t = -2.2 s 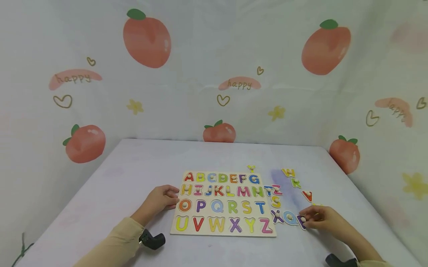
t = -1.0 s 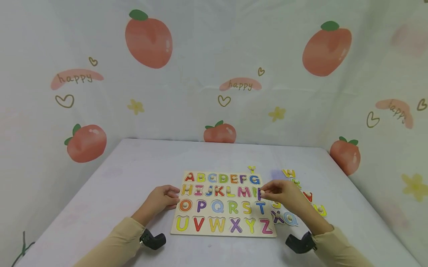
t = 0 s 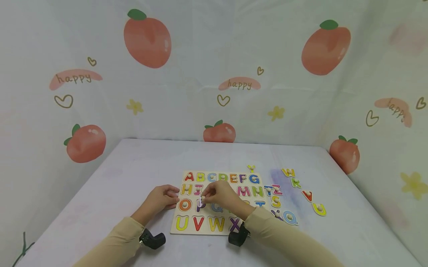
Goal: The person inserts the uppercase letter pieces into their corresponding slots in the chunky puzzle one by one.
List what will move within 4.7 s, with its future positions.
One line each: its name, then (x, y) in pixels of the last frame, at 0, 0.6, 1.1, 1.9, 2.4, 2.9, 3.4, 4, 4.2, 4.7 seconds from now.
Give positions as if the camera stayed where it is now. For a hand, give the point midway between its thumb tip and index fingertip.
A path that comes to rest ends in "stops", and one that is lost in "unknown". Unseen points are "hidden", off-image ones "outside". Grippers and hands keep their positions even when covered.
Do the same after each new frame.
light blue letter Q piece: (290, 217) (290, 217) (290, 217) (290, 217) (290, 217) (290, 217) (289, 216) (289, 216) (289, 208) (264, 196)
right hand: (200, 201) (197, 207) (197, 207) (235, 180) (279, 180) (286, 208) (287, 219) (288, 218) (287, 210) (263, 200)

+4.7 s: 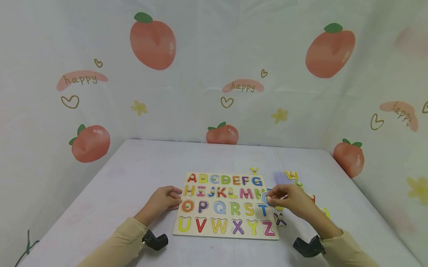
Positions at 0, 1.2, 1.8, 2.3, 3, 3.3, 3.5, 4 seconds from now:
light blue letter Q piece: (267, 198) (218, 207) stops
right hand: (266, 202) (217, 207) (216, 209) (217, 205) (268, 178) (283, 170) (291, 169) (299, 180)

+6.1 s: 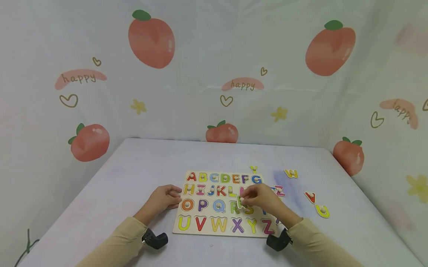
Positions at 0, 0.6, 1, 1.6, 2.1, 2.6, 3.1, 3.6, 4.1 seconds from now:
right hand: (239, 202) (232, 207) (231, 208) (231, 206) (253, 186) (274, 188) (276, 202) (276, 204) (273, 200)

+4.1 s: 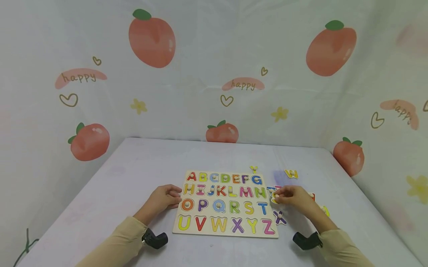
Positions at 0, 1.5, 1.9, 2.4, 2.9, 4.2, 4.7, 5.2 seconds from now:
yellow letter S piece: (274, 197) (248, 207) stops
blue letter T piece: (271, 191) (271, 191) (271, 191) (271, 191) (271, 191) (269, 190) (263, 205) (262, 207)
right hand: (273, 200) (245, 210) (249, 206) (273, 186) (273, 189) (269, 193) (264, 207) (262, 211)

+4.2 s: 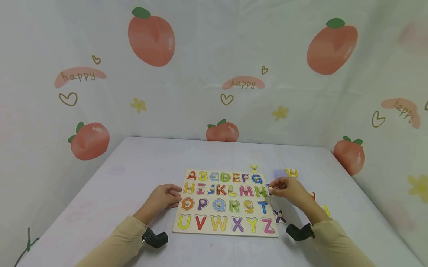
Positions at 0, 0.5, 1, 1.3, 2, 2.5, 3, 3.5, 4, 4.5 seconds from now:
blue letter T piece: (270, 189) (263, 204) stops
yellow letter U piece: (326, 211) (326, 211) (326, 211) (326, 211) (326, 211) (326, 211) (326, 211) (322, 210) (320, 210) (304, 196)
right hand: (269, 192) (264, 206) (262, 210) (262, 210) (269, 201) (303, 186) (327, 200) (323, 210) (320, 212) (303, 198)

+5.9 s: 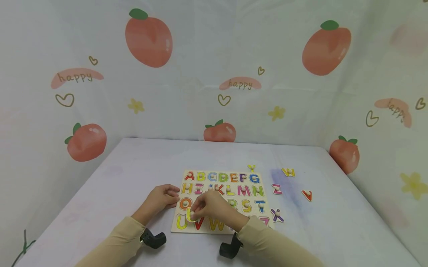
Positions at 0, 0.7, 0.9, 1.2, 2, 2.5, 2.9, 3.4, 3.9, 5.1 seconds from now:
yellow letter U piece: (191, 215) (180, 221) stops
red letter V piece: (308, 195) (308, 195) (308, 195) (308, 195) (308, 195) (307, 195) (307, 194) (307, 194) (306, 194) (238, 196)
right hand: (189, 218) (178, 225) (177, 226) (177, 225) (228, 188) (272, 185) (296, 191) (306, 196) (308, 196) (237, 198)

